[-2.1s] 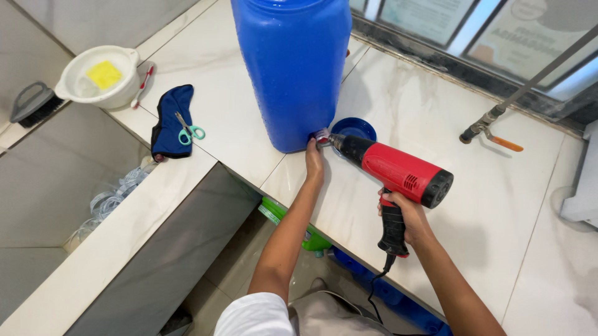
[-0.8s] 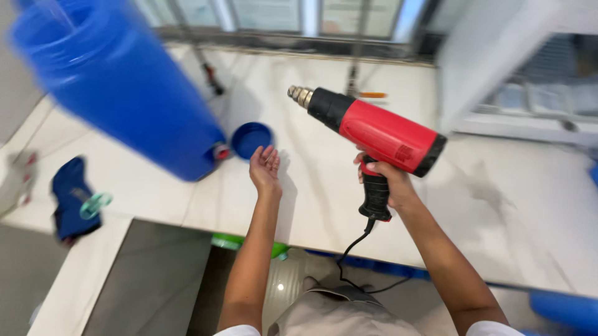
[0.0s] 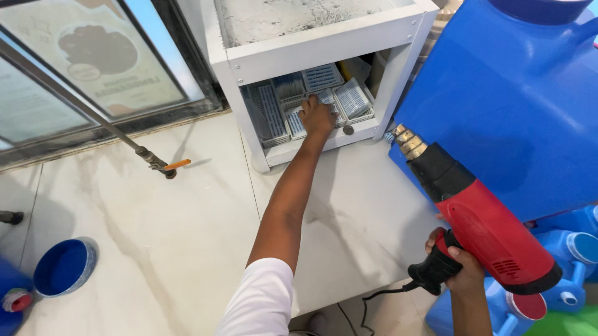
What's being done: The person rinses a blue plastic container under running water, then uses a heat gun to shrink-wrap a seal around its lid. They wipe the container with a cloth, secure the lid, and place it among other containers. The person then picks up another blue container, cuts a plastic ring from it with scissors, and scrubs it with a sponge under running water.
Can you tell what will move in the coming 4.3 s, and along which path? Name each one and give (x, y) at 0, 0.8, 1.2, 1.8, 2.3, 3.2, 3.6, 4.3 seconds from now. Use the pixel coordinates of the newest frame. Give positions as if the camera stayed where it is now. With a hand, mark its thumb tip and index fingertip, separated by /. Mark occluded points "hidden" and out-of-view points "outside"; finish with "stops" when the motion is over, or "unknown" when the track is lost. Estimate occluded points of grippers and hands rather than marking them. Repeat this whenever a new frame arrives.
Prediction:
red and black heat gun: (472, 219) (433, 190) (285, 158) outside outside outside outside outside
small printed plastic shrink seal: hidden (295, 99) (139, 166) outside outside outside outside outside
left hand: (339, 110)/(335, 103) (298, 106)/(289, 95) (130, 169)/(128, 166) outside outside outside outside outside
right hand: (451, 251)/(438, 216) (415, 225)/(400, 195) (289, 197)/(270, 182) outside outside outside outside outside

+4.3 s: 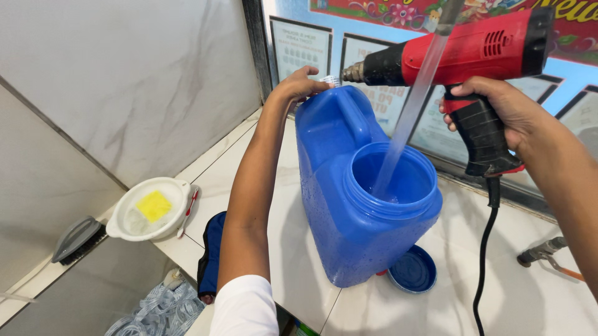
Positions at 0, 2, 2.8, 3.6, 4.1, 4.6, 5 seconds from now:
blue and black cloth: (210, 252) (210, 252) (225, 244) (72, 300) (141, 271) (134, 293) (141, 295)
scissors with mint green handles: (244, 283) (244, 283) (238, 260) (242, 225) stops
left hand: (333, 87)/(316, 70) (504, 319)/(506, 309) (244, 268)/(242, 264) (57, 276)/(57, 268) (104, 265)/(107, 254) (99, 297)/(122, 282) (104, 305)/(121, 295)
right hand: (457, 91)/(449, 95) outside (247, 271)/(238, 261) (167, 263)/(165, 253) (142, 258)/(127, 268) (107, 300)/(100, 287) (79, 315)/(99, 323)

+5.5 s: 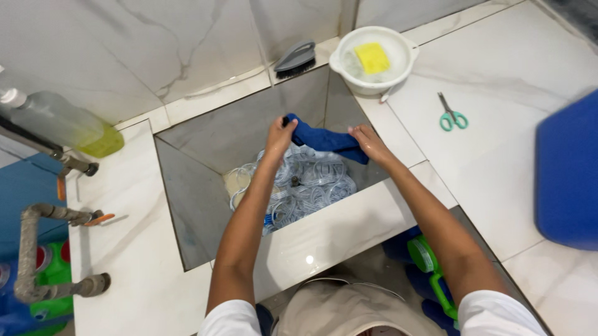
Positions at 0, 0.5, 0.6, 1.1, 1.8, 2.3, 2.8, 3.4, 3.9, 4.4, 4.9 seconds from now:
blue and black cloth: (325, 140) (444, 173) (451, 175) (569, 284) outside outside hidden hidden outside outside outside
left hand: (297, 118)/(297, 118) (463, 135)/(458, 134) (466, 130)/(460, 130) (536, 253)/(542, 238) (571, 228)/(595, 209) outside outside/(580, 150) (550, 212)/(521, 154) outside outside outside
right hand: (350, 129)/(352, 135) (411, 174)/(410, 143) (418, 177)/(417, 148) (569, 259)/(526, 244) outside outside outside outside outside outside outside

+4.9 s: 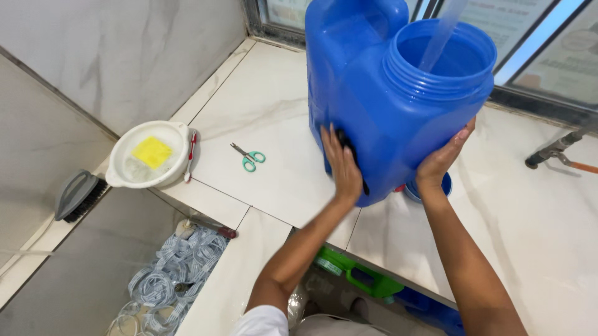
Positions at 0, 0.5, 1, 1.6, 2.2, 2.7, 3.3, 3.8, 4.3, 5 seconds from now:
blue and black cloth: (340, 149) (339, 35) (312, 119) outside (323, 97) (378, 202) (537, 266) outside outside (581, 244)
left hand: (345, 149)/(333, 128) (379, 27)/(387, 21) (319, 121)/(314, 114) outside/(341, 2) (329, 103)/(315, 84) (356, 209)/(349, 187) (461, 230)/(463, 223) (510, 253)/(515, 241) outside (439, 208)/(426, 164)
right hand: (464, 133)/(468, 102) (473, 137)/(474, 108) (474, 136)/(476, 107) (476, 141)/(477, 114) (473, 142)/(476, 114) (393, 199)/(414, 172) (484, 272)/(479, 257) outside/(594, 284) outside (497, 235)/(515, 219)

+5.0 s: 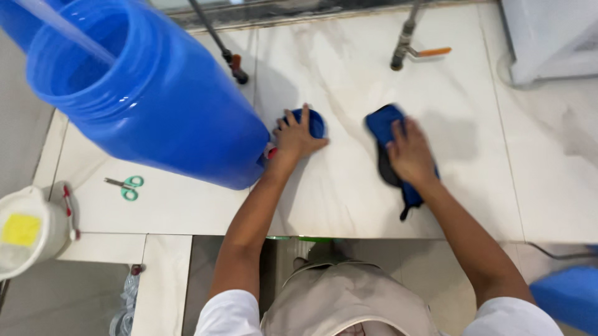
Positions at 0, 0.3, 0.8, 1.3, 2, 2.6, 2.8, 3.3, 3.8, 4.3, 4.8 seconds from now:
blue and black cloth: (396, 149) (335, 96) (289, 121) (259, 227) (138, 214) (121, 202) stops
round blue screw lid: (305, 126) (305, 170) (145, 214) (127, 256) (156, 271) (138, 166) (139, 157) (102, 212) (40, 218) outside outside
left hand: (330, 143)/(306, 104) (319, 192)/(303, 147) (105, 214)/(135, 198) (71, 280)/(130, 234) (143, 272)/(155, 260) (117, 193)/(125, 178) (110, 182)/(121, 168) (74, 248)/(73, 221) (11, 265)/(21, 217) outside (15, 48)/outside
right hand: (389, 144)/(399, 122) (325, 91)/(336, 68) (271, 121)/(260, 108) (292, 208)/(280, 189) (148, 185)/(156, 157) (287, 71)/(280, 64) (248, 65)/(244, 48) (227, 59)/(217, 47) (215, 51)/(205, 39) (208, 50)/(198, 38) (210, 57)/(201, 45)

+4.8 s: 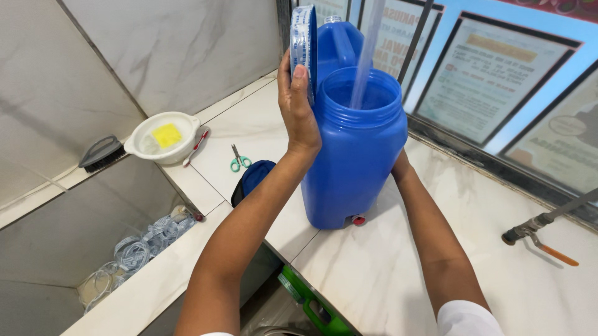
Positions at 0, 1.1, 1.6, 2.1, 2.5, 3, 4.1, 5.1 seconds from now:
round blue screw lid: (304, 54) (309, 45) (310, 51) (312, 49) (313, 48) (311, 45) (317, 47) (312, 52)
left hand: (301, 72)/(294, 49) (306, 70)/(302, 44) (307, 71)/(302, 46) (308, 69)/(304, 45) (310, 68)/(305, 44) (307, 70)/(302, 45) (314, 68)/(305, 43) (309, 73)/(302, 47)
right hand: (363, 136)/(363, 125) (371, 148)/(374, 135) (368, 133)/(368, 118) (366, 131)/(366, 118) (371, 145)/(373, 134) (393, 179)/(399, 153) (369, 141)/(369, 125) (392, 182)/(397, 154)

